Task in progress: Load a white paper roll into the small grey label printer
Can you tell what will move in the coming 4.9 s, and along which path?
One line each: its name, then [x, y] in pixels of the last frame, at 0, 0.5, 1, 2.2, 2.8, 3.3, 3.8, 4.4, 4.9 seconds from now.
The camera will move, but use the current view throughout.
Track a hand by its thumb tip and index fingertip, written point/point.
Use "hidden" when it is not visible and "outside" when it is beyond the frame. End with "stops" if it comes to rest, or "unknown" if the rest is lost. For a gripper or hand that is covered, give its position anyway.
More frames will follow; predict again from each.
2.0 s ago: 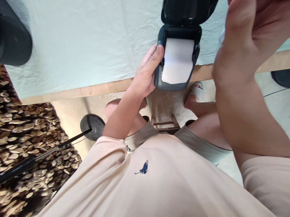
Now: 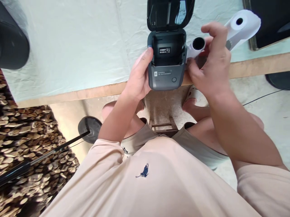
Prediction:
small grey label printer: [167, 55] [167, 57] [168, 57] [172, 55] [171, 58] [171, 65] [172, 65] [169, 62] [170, 61]
thin white paper roll with wide black core: [196, 48] [207, 40] stops
thick white paper roll with narrow core: [240, 27] [239, 28] hidden [172, 69] [171, 78] [169, 84] [167, 90] [163, 86] [164, 85]
left hand: [152, 48]/[168, 47] [153, 49]/[170, 50] [156, 51]/[171, 49] [166, 77]/[154, 35] [164, 77]/[153, 35] unknown
right hand: [195, 64]/[202, 31] [220, 40]/[249, 8] unknown

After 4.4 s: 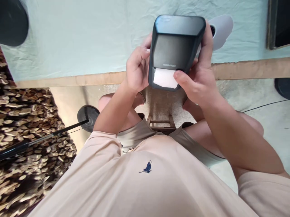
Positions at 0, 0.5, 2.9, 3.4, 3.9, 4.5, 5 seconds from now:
small grey label printer: [174, 52] [175, 49] [173, 60] [165, 43] [157, 39] [157, 39] [153, 36]
thick white paper roll with narrow core: [165, 78] [166, 77] [164, 79] [157, 71] [149, 69] [152, 65] [148, 55]
left hand: [147, 49]/[158, 46] [153, 49]/[164, 44] unknown
right hand: [175, 74]/[204, 24] [177, 72]/[202, 21] [176, 75]/[203, 27] [168, 66]/[200, 11] [158, 56]/[180, 10] [158, 57]/[177, 12] [165, 40]/outside

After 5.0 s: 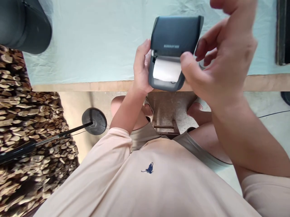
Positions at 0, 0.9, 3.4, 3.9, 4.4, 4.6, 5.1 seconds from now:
small grey label printer: [172, 52] [178, 44] [170, 61] [173, 48] [183, 46] [183, 46] [181, 49]
thin white paper roll with wide black core: hidden hidden [187, 43] [173, 47] [182, 59] [182, 59] [179, 72]
thick white paper roll with narrow core: [167, 69] [180, 65] [268, 30] stops
left hand: [150, 40]/[170, 45] [171, 46]/[183, 25] [168, 41]/[180, 35] [158, 36]/[165, 25] [169, 61]/[175, 24] [163, 53]/[169, 32] [171, 55]/[164, 27]
right hand: [189, 59]/[208, 12] [185, 68]/[182, 47] [188, 56]/[183, 24] [179, 63]/[179, 54] unknown

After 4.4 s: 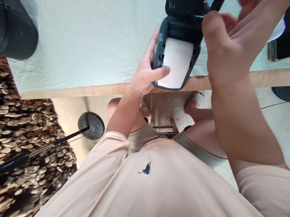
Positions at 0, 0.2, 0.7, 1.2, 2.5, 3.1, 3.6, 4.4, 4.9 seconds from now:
small grey label printer: [178, 46] [178, 46] [176, 49] [179, 48] [175, 51] [174, 50] [175, 48] [180, 44] [173, 45]
thin white paper roll with wide black core: [178, 59] [177, 59] [175, 73] [175, 68] [168, 77] [169, 74] [170, 70] [182, 59] [226, 27]
left hand: [164, 62]/[168, 24] [158, 54]/[162, 32] [167, 56]/[157, 27] [170, 57]/[172, 27] [156, 42]/[158, 29] [150, 47]/[153, 56] [151, 41]/[164, 46] [168, 48]/[183, 43] [157, 40]/[174, 41]

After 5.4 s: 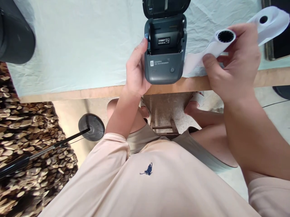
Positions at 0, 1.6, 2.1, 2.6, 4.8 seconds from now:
small grey label printer: [165, 47] [167, 47] [167, 47] [168, 48] [174, 40]
thick white paper roll with narrow core: [268, 24] [268, 24] [240, 22] [213, 20] [174, 56]
left hand: [147, 40]/[169, 37] [150, 39]/[170, 30] [151, 40]/[172, 36] [154, 42]/[168, 38] [173, 71]/[142, 22]

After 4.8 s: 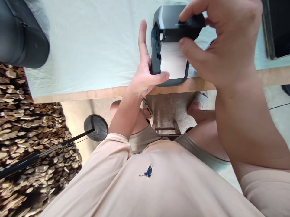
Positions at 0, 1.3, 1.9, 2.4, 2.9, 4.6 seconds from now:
small grey label printer: [172, 43] [171, 50] [170, 48] [178, 51] [180, 50] [179, 47]
thick white paper roll with narrow core: [173, 58] [171, 72] [165, 71] [180, 53] [181, 55] [250, 29]
left hand: [172, 72]/[143, 28] [152, 51]/[161, 39] [148, 47]/[163, 49] [158, 53]/[184, 49] [163, 52]/[187, 50] [161, 46]/[187, 46]
right hand: [191, 45]/[183, 19] [179, 58]/[181, 18] [180, 62]/[188, 8] unknown

